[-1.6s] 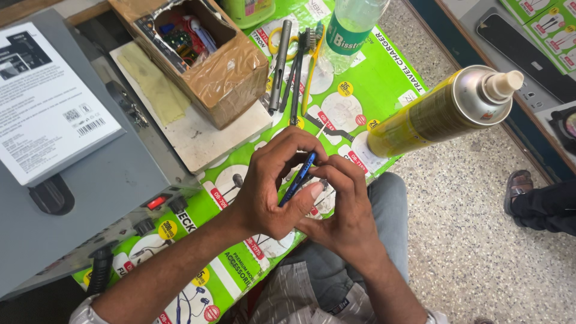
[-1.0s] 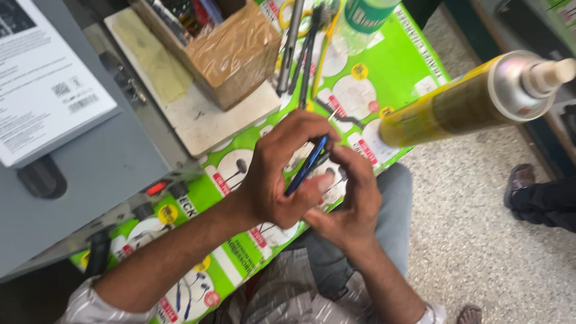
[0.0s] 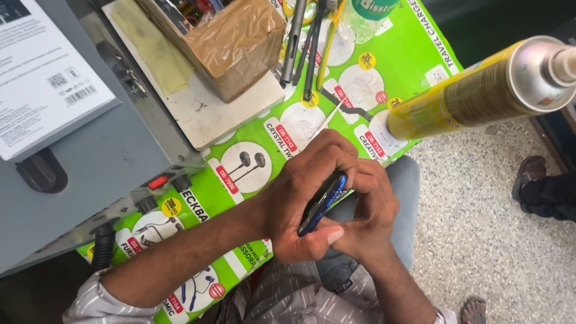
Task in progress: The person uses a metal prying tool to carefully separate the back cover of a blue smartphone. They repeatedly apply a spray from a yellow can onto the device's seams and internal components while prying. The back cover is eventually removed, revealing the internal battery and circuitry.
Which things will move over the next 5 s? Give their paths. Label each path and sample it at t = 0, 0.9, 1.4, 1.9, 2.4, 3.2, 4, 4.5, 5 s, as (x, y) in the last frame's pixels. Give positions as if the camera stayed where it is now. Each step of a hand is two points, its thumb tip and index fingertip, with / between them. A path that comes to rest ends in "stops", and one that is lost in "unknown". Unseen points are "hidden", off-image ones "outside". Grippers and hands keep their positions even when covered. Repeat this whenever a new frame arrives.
blue smartphone: (322, 204) (334, 226) (327, 215) (333, 227) (339, 232) (342, 229) (329, 223) (332, 225) (333, 212)
left hand: (329, 235)/(340, 181) (327, 245)/(355, 195) (324, 236)/(341, 192) (322, 243)/(347, 201) (325, 244)/(357, 204) (328, 243)/(359, 198) (327, 246)/(356, 203) (319, 242)/(349, 201) (333, 235)/(355, 196)
right hand: (306, 206)/(344, 183) (316, 210)/(351, 198) (309, 221)/(344, 193) (312, 216)/(349, 201) (322, 214)/(354, 207) (329, 211)/(358, 207) (321, 210)/(342, 183) (324, 202)/(350, 204) (320, 214)/(353, 205)

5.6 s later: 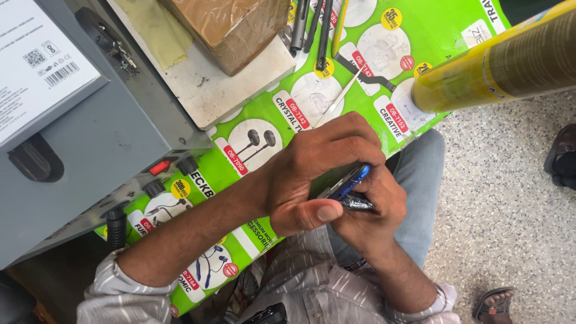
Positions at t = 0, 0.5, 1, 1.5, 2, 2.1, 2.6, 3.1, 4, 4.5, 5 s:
blue smartphone: (345, 184) (348, 189) (347, 171) (334, 163) (352, 165) (352, 167) (345, 169) (345, 159) (332, 131) (343, 139) (346, 143)
left hand: (331, 215)/(374, 165) (340, 221)/(369, 173) (330, 209)/(384, 146) (337, 207)/(362, 147) (346, 194)/(370, 151) (345, 193)/(370, 154) (336, 184)/(366, 154) (340, 176)/(365, 131) (316, 145)/(351, 104) (321, 155)/(355, 123) (322, 161)/(357, 127)
right hand: (323, 190)/(345, 183) (325, 197)/(342, 192) (323, 188)/(371, 166) (329, 198)/(334, 173) (337, 190)/(356, 200) (334, 192)/(351, 201) (329, 189)/(341, 196) (350, 168)/(367, 158) (345, 156)/(353, 146) (349, 172)/(357, 163) (353, 175)/(364, 168)

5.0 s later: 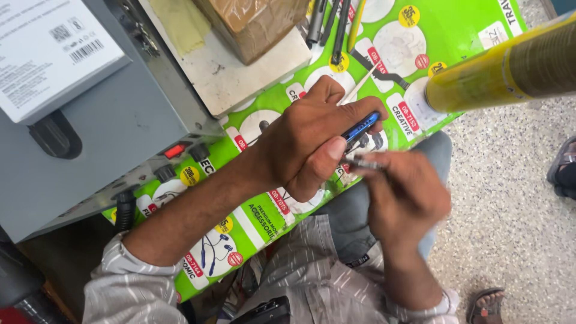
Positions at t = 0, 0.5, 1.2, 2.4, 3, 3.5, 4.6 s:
blue smartphone: (358, 131) (358, 132) (358, 123) (369, 124) (370, 140) (356, 177) (322, 170)
left hand: (335, 145)/(371, 115) (337, 143)/(371, 106) (336, 140)/(371, 98) (355, 148)/(382, 125) (363, 156)/(384, 131) (328, 212)/(383, 157) (344, 229)/(339, 142)
right hand: (362, 166)/(374, 159) (360, 166)/(370, 157) (363, 146)/(372, 139) (327, 168)/(360, 144) (345, 169)/(370, 153) (339, 193)/(362, 187) (452, 102)/outside

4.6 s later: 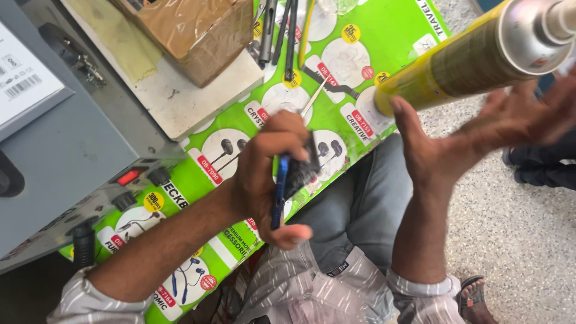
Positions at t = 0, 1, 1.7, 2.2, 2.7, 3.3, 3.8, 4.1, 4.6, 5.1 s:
blue smartphone: (286, 180) (318, 140) (320, 140) (320, 139) (319, 139) (320, 140) (304, 169) (289, 139) (296, 138) (313, 159)
yellow spray can: (472, 54) (357, 209) (370, 198) (379, 185) (377, 181) (382, 182) (452, 80) (438, 50) (420, 59) (420, 59)
left hand: (312, 234)/(299, 152) (333, 190)/(319, 176) (338, 186)/(322, 173) (341, 184)/(326, 168) (340, 187)/(321, 169) (339, 189)/(320, 168) (336, 203)/(315, 157) (274, 176)/(337, 101) (274, 169)/(343, 116) (302, 195)/(352, 145)
right hand: (403, 107)/(540, 115) (346, 247)/(354, 189) (355, 236)/(359, 173) (363, 233)/(343, 170) (367, 230)/(343, 166) (364, 231)/(353, 157) (458, 80)/(553, 43) (418, 65)/(512, 35) (302, 174)/(326, 144) (306, 186)/(313, 181)

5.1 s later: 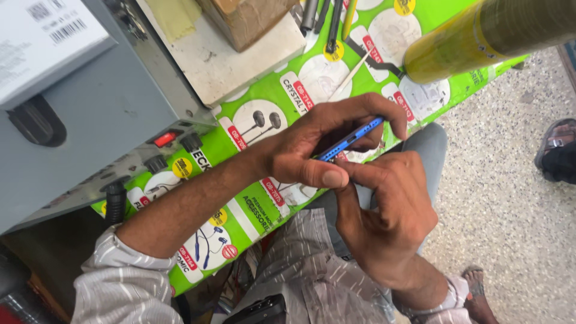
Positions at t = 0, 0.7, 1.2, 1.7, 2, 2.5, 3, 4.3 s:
blue smartphone: (349, 141) (351, 128) (346, 144) (343, 149) (349, 147) (338, 167) (343, 178) (353, 123)
left hand: (338, 179)/(395, 129) (341, 164)/(401, 117) (325, 176)/(393, 138) (325, 181)/(395, 148) (324, 183)/(401, 123) (327, 225)/(388, 144) (330, 214)/(386, 158) (340, 140)/(382, 109)
right hand: (336, 169)/(347, 165) (332, 158)/(352, 161) (321, 175)/(340, 182) (321, 181)/(333, 189) (317, 179)/(346, 166) (317, 177)/(338, 177) (312, 199)/(337, 199) (336, 164)/(334, 154)

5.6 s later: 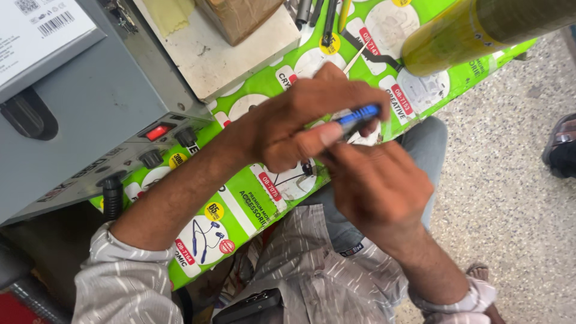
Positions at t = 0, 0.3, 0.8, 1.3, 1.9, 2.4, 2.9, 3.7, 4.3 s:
blue smartphone: (351, 121) (336, 149) (348, 201) (335, 229) (362, 106) (372, 100) (365, 106) (335, 113) (336, 120)
yellow spray can: (486, 25) (486, 25) (486, 25) (486, 25) (486, 25) (486, 25) (486, 25) (486, 25) outside
left hand: (335, 141)/(380, 116) (330, 171)/(380, 120) (342, 258)/(404, 158) (350, 240)/(390, 189) (331, 157)/(385, 62) (358, 124)/(389, 72) (350, 122)/(395, 92) (290, 112)/(378, 89) (339, 61)/(335, 94)
right hand: (330, 162)/(338, 150) (340, 162)/(353, 148) (352, 171)/(364, 163) (342, 186)/(354, 173) (350, 160)/(414, 122) (331, 152)/(367, 110) (328, 145)/(362, 117) (451, 128)/(463, 136) (494, 41)/outside

